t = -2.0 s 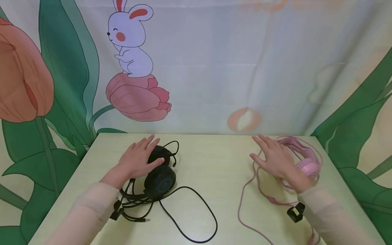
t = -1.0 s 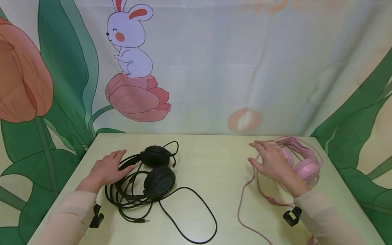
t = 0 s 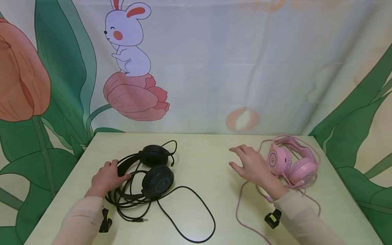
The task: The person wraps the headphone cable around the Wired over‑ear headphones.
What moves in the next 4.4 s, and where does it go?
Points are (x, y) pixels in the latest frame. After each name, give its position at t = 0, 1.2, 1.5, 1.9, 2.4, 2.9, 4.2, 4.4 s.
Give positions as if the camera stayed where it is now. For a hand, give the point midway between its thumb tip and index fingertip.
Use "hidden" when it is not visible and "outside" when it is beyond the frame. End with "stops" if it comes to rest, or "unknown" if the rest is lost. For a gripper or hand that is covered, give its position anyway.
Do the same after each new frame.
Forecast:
black wired over-ear headphones: (141, 174) (142, 174) (143, 174) (144, 174) (147, 173) (151, 173) (157, 172) (160, 169)
left hand: (127, 164) (122, 171) (121, 172) (122, 170) (125, 162) (130, 157) (132, 151) (132, 148)
right hand: (222, 152) (211, 159) (211, 159) (213, 159) (213, 160) (214, 161) (210, 163) (211, 162)

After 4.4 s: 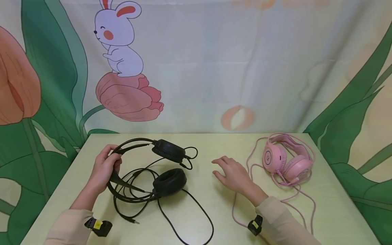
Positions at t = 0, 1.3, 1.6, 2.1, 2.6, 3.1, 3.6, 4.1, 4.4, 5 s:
black wired over-ear headphones: (151, 170) (172, 166) (175, 163) (173, 152) (170, 150) (171, 149) (170, 150) (171, 150) (174, 151) (185, 158)
left hand: (126, 150) (142, 146) (143, 144) (138, 143) (135, 141) (140, 138) (141, 139) (143, 139) (147, 139) (159, 140)
right hand: (207, 162) (204, 147) (205, 153) (219, 146) (238, 130) (242, 113) (231, 122) (217, 141) (210, 146) (200, 143)

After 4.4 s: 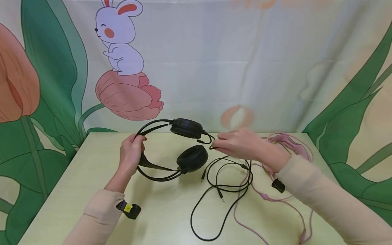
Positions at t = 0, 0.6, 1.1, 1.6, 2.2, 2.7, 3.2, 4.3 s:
black wired over-ear headphones: (174, 150) (184, 157) (190, 163) (189, 157) (181, 146) (181, 144) (178, 145) (189, 165)
left hand: (146, 138) (159, 139) (166, 141) (163, 138) (154, 134) (151, 134) (149, 135) (171, 143)
right hand: (210, 145) (200, 142) (202, 140) (199, 151) (204, 158) (213, 157) (208, 162) (204, 140)

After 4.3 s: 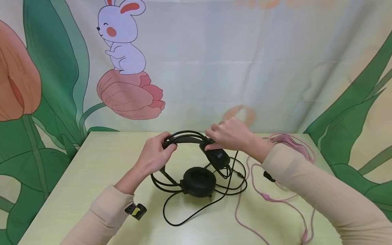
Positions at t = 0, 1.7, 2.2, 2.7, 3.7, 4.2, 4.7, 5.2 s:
black wired over-ear headphones: (191, 165) (198, 164) (207, 151) (205, 130) (175, 123) (166, 123) (163, 133) (172, 140)
left hand: (173, 143) (166, 140) (169, 136) (166, 128) (146, 129) (137, 127) (135, 129) (146, 129)
right hand: (206, 140) (207, 127) (220, 135) unknown

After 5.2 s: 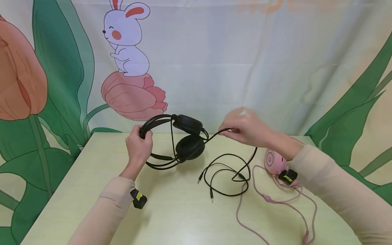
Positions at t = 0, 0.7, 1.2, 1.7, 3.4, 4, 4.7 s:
black wired over-ear headphones: (175, 141) (187, 151) (196, 160) (201, 164) (201, 133) (195, 133) (186, 128)
left hand: (149, 130) (166, 133) (171, 139) (174, 141) (170, 132) (165, 132) (158, 130)
right hand: (213, 133) (215, 121) (220, 112) (226, 107) unknown

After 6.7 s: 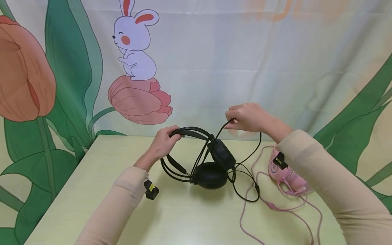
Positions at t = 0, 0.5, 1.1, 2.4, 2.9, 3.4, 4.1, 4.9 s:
black wired over-ear headphones: (201, 159) (205, 167) (211, 167) (214, 154) (212, 143) (208, 138) (198, 134) (185, 131)
left hand: (180, 135) (181, 140) (183, 143) (179, 140) (178, 138) (175, 137) (168, 137) (159, 138)
right hand: (223, 126) (225, 120) (223, 125) (220, 132) (219, 140) unknown

